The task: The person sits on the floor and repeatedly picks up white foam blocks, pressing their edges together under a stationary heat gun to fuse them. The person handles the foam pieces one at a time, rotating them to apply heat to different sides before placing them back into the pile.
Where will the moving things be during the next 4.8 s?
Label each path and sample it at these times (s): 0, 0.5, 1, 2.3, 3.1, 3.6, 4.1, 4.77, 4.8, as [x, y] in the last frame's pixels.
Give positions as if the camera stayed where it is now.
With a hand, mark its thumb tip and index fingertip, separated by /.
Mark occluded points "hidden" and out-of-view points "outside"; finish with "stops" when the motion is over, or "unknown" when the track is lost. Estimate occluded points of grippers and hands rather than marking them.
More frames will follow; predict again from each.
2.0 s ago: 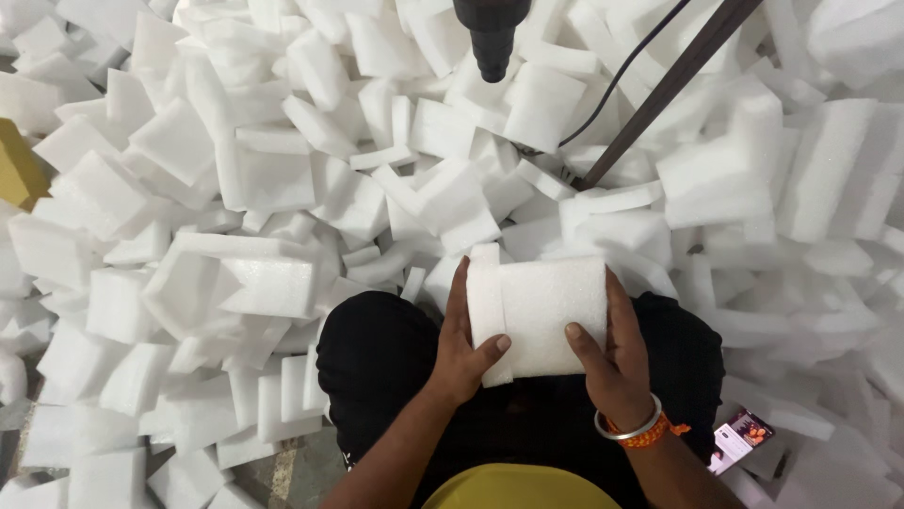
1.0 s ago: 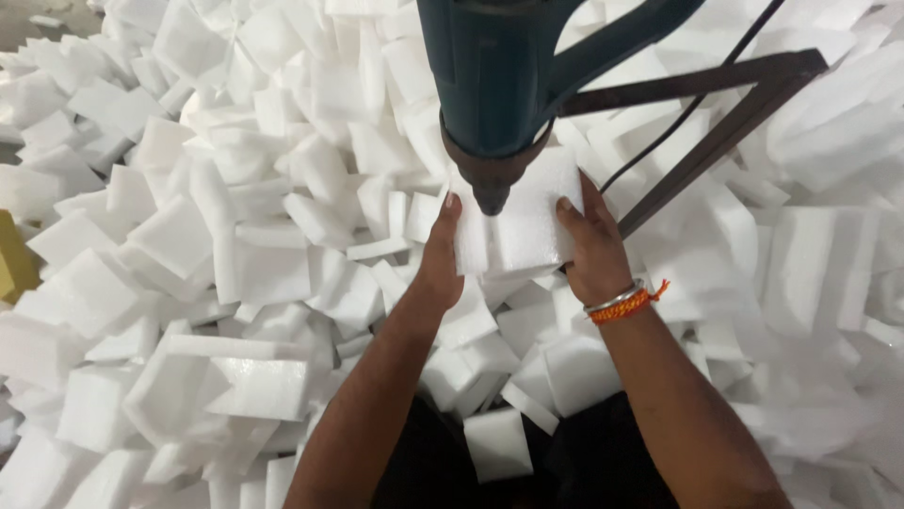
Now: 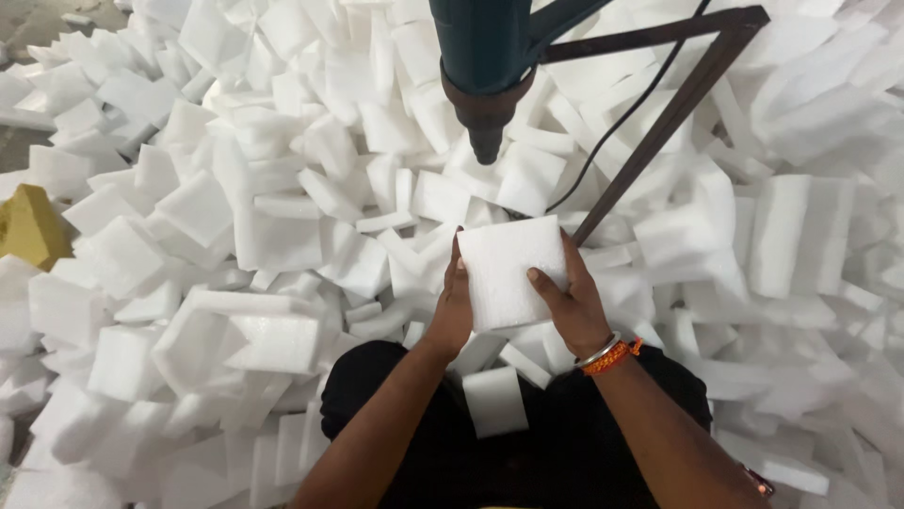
white foam corner assembly: [513, 271] [522, 330] [522, 330] [525, 139] [514, 241] [511, 307] [471, 295] [485, 206] [485, 205]
left hand: [461, 255]/[462, 230] [510, 383]/[463, 286] [513, 368]/[459, 282] [461, 119]/[471, 104] [467, 243]/[458, 211] [464, 307]/[455, 273] [440, 314]/[428, 302] [448, 219]/[443, 206] [447, 214]/[443, 202]
right hand: [531, 270]/[547, 225] [564, 316]/[559, 277] [535, 358]/[574, 278] [547, 102]/[560, 86] [537, 232]/[552, 193] [529, 303]/[545, 266] [545, 314]/[571, 265] [521, 221]/[533, 208] [519, 216]/[532, 203]

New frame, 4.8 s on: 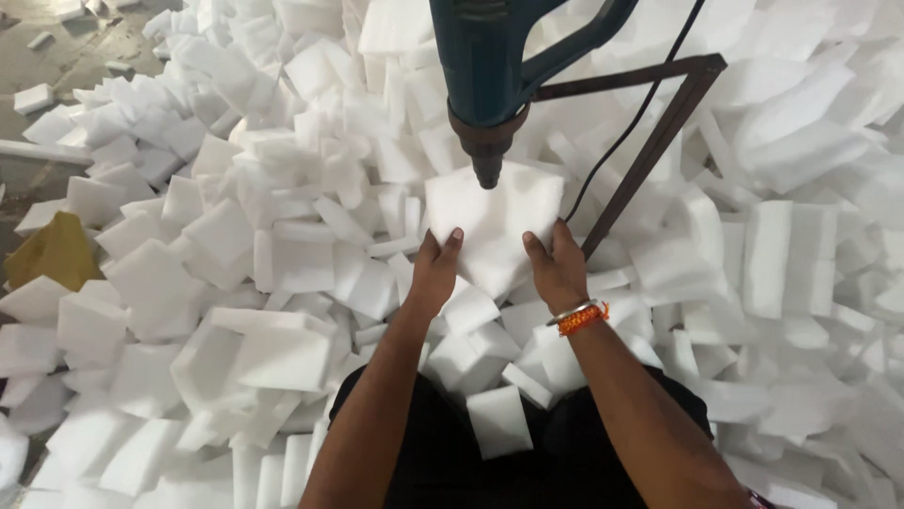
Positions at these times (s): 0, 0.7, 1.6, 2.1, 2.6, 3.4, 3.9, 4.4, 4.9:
white foam corner assembly: [493, 226] [109, 482] hidden hidden hidden hidden hidden hidden hidden
white L-shaped foam piece: [443, 274] [443, 274] [443, 274] [438, 305] [493, 320] [579, 364] [584, 361] [516, 330] [547, 356]
flat white foam square: hidden hidden hidden [421, 273] [421, 273] [421, 273] [434, 282] [453, 336] [488, 359]
left hand: [458, 234]/[453, 223] outside [475, 348]/[456, 302] [459, 319]/[433, 301] [471, 377]/[464, 343] [423, 275]/[397, 247] [432, 288]/[412, 265] [464, 352]/[442, 320] [509, 386]/[475, 309]
right hand: [525, 236]/[537, 225] [522, 320]/[519, 313] [546, 370]/[545, 360] [537, 369]/[538, 360] [529, 383]/[565, 332] [601, 348]/[573, 330] [605, 341]/[575, 320] [534, 342]/[559, 296] [564, 369]/[589, 312]

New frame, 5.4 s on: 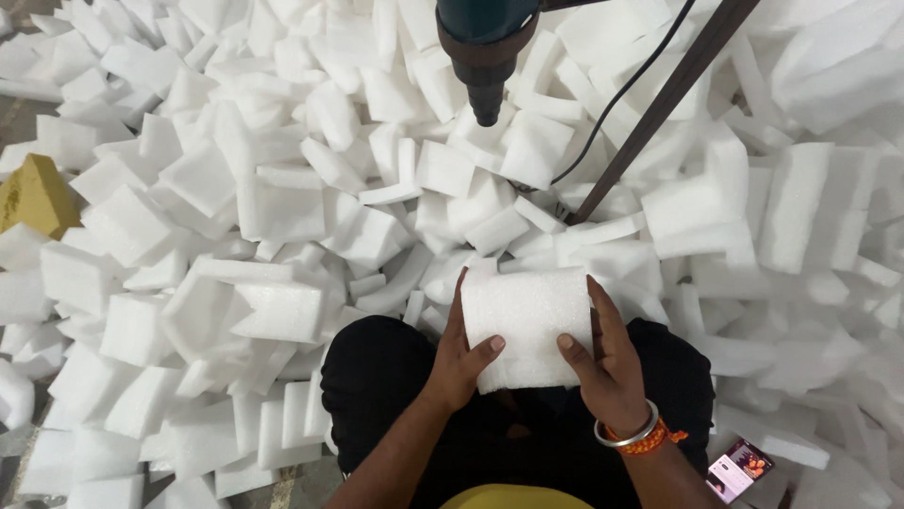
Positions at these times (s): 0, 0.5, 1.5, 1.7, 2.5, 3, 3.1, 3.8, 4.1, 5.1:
white L-shaped foam piece: [528, 328] [534, 260] [520, 165] [517, 206] [522, 277] [530, 272] [532, 268] [527, 127] [526, 123] [505, 273]
flat white foam square: [477, 322] [480, 261] [466, 169] [471, 209] [476, 283] [484, 279] [485, 273] [472, 132] [471, 127] [458, 286]
left hand: [508, 339]/[467, 269] [474, 247]/[484, 232] [452, 145]/[470, 131] [460, 186]/[465, 164] [513, 337]/[451, 238] [491, 270]/[469, 229] [490, 264]/[467, 223] [455, 104]/[462, 87] [440, 96]/[460, 79] [451, 280]/[429, 239]
right hand: [562, 338]/[585, 282] [555, 257]/[551, 223] [535, 157]/[545, 114] [536, 203]/[547, 159] [579, 229]/[552, 226] [544, 265]/[575, 210] [544, 260]/[572, 207] [535, 99]/[554, 50] [533, 92]/[559, 40] [516, 261]/[527, 217]

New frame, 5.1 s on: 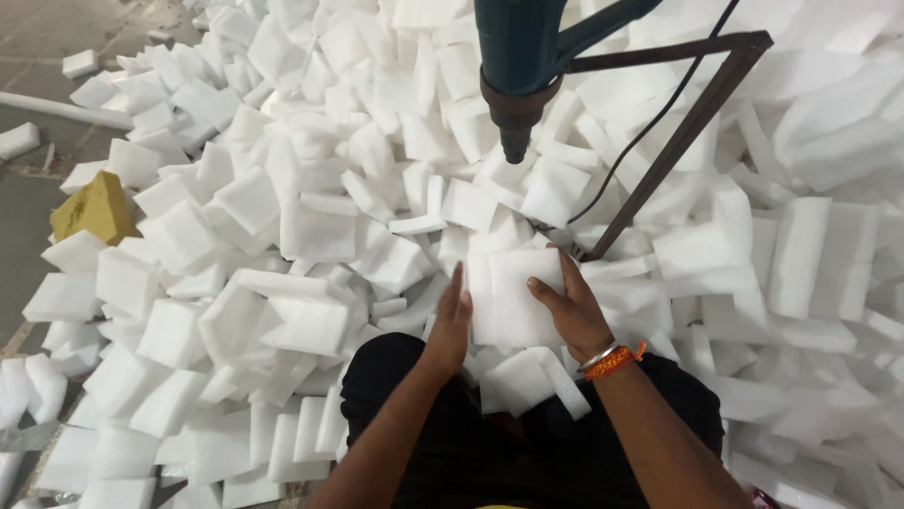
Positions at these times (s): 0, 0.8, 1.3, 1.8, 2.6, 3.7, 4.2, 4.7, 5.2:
white L-shaped foam piece: [520, 297] [508, 214] [484, 239] [82, 448] hidden hidden hidden hidden hidden
flat white foam square: [480, 298] [470, 205] [450, 231] [46, 475] hidden hidden hidden hidden hidden
white angled foam piece: [554, 382] [554, 382] [554, 382] [554, 382] [554, 382] [699, 346] [672, 337] [539, 340] [512, 298]
left hand: [473, 295]/[454, 261] [468, 210]/[461, 195] [457, 248]/[442, 234] outside/[60, 462] [507, 348]/[497, 299] [556, 327]/[528, 303] [504, 329]/[467, 297] [465, 345]/[517, 305] [491, 305]/[458, 289]
right hand: [530, 283]/[542, 246] [556, 210]/[571, 190] [525, 246]/[540, 222] [535, 319]/[538, 306] [578, 361]/[586, 344] [701, 369]/[710, 352] [676, 358]/[704, 327] [552, 369]/[542, 356] [615, 327]/[618, 294]

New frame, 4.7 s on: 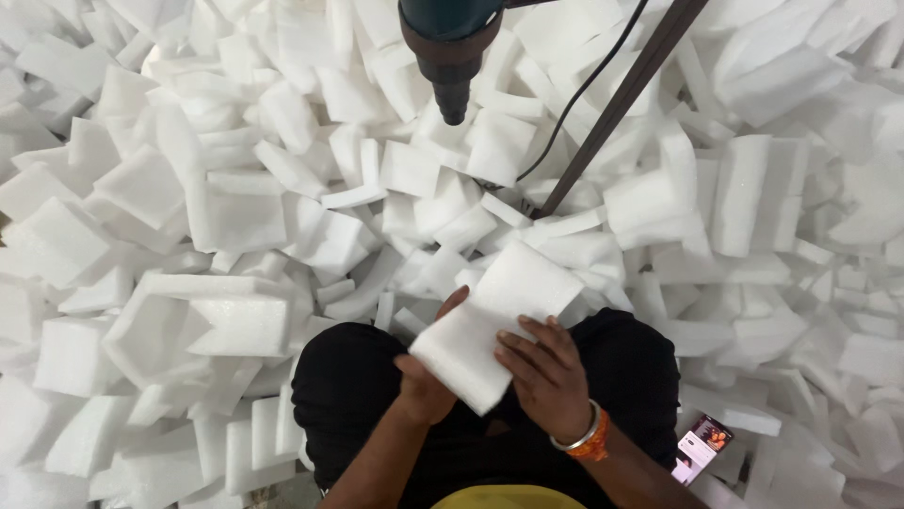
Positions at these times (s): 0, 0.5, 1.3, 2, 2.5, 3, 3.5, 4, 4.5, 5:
white angled foam piece: [494, 325] [460, 279] [451, 211] [435, 180] [443, 250] [482, 292] [494, 316] [483, 335] [489, 342] [509, 344]
left hand: [411, 360]/[467, 295] [438, 297]/[399, 282] [386, 216]/[414, 212] [385, 183]/[416, 191] [408, 271]/[410, 258] [461, 350]/[426, 288] [456, 347]/[433, 307] [447, 341]/[429, 316] [446, 340]/[429, 300] [479, 360]/[488, 366]
right hand: [511, 361]/[498, 351] [573, 309]/[574, 270] [512, 189]/[502, 175] [479, 157]/[487, 130] [471, 244]/[494, 203] [522, 318]/[537, 280] [527, 356]/[547, 330] [531, 344]/[523, 299] [544, 335]/[523, 303] [531, 390]/[518, 351]

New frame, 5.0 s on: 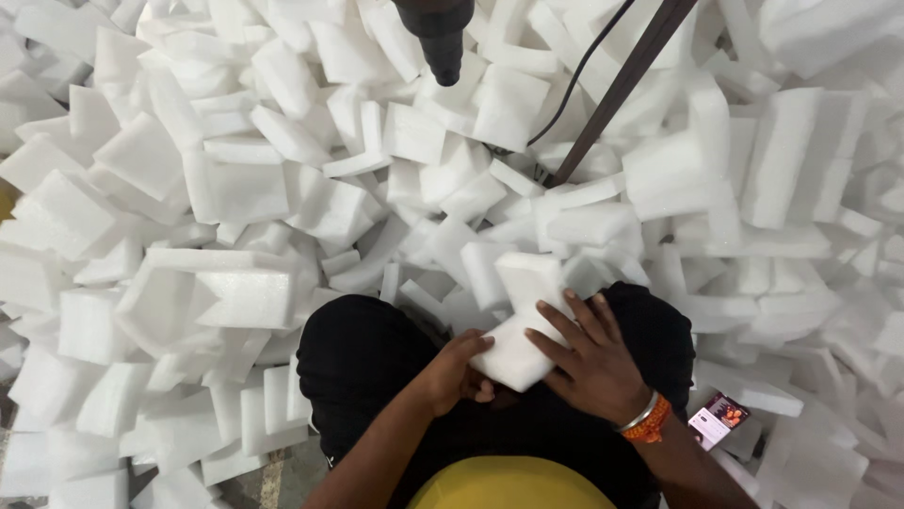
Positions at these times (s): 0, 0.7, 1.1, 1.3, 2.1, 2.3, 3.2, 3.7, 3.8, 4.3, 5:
white angled foam piece: [523, 322] [574, 304] [509, 315] [513, 314] [488, 114] [487, 61] [489, 230] [492, 267] [494, 268] [509, 211] [489, 37]
small white foam slab: [487, 271] [479, 287] [428, 341] [426, 342] [400, 95] [404, 50] [421, 247] [425, 320] [428, 322] [444, 228] [414, 7]
left hand: [491, 338]/[501, 342] [477, 299]/[446, 264] [449, 318]/[435, 273] [475, 330]/[443, 270] [420, 115]/[430, 95] [404, 41]/[422, 25] [428, 216]/[428, 188] [482, 359]/[415, 243] [489, 357]/[415, 244] [464, 226]/[435, 171] [400, 24]/[420, 11]
right hand: [545, 372]/[531, 333] [584, 321]/[624, 272] [529, 326]/[549, 271] [532, 322]/[555, 267] [515, 114]/[515, 81] [513, 40]/[509, 9] [504, 224]/[512, 184] [537, 223]/[530, 210] [544, 222]/[534, 209] [541, 205]/[557, 163] outside

